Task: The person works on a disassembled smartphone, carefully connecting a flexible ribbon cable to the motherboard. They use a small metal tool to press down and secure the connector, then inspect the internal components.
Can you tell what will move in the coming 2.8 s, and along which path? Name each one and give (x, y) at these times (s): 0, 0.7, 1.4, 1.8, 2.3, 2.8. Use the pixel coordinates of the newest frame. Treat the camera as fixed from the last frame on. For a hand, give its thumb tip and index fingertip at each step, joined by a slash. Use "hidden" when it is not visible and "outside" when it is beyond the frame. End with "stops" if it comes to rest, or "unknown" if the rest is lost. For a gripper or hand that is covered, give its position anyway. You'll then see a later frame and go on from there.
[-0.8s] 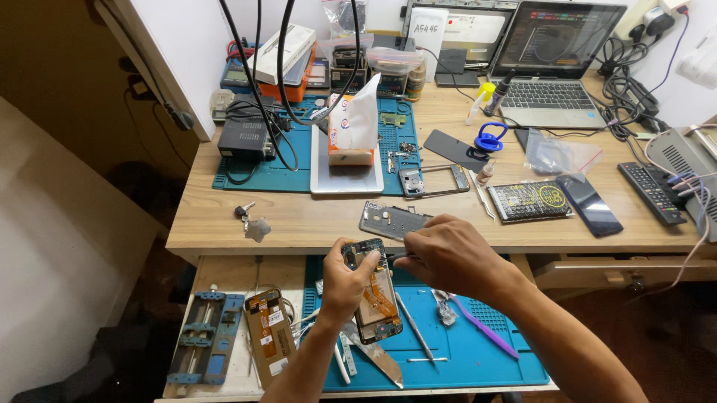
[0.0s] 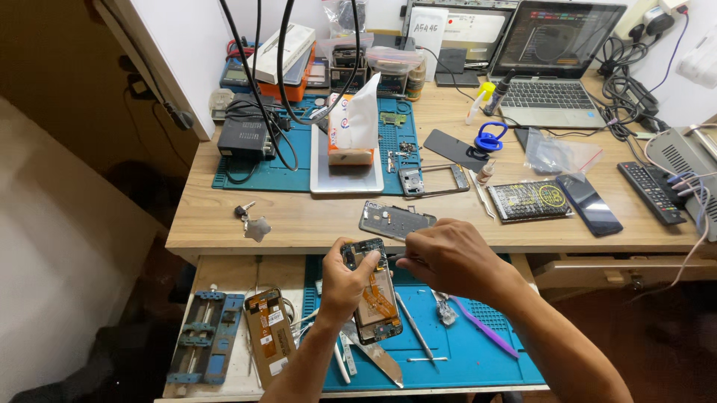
disassembled smartphone with orange ribbon cable: (373, 291) (368, 287) (387, 269) (395, 275) (399, 270) (394, 275)
small metal tool with dark handle: (398, 257) (437, 287) (466, 296) stops
left hand: (387, 254)/(379, 252) (360, 242)/(356, 243) (377, 232)/(373, 231) (384, 241)/(384, 238) (367, 243)/(382, 250) (368, 246)/(377, 255)
right hand: (404, 258)/(414, 261) (443, 299)/(445, 292) (400, 270)/(395, 234) (409, 276)/(402, 241) (414, 270)/(409, 239) (414, 266)/(404, 243)

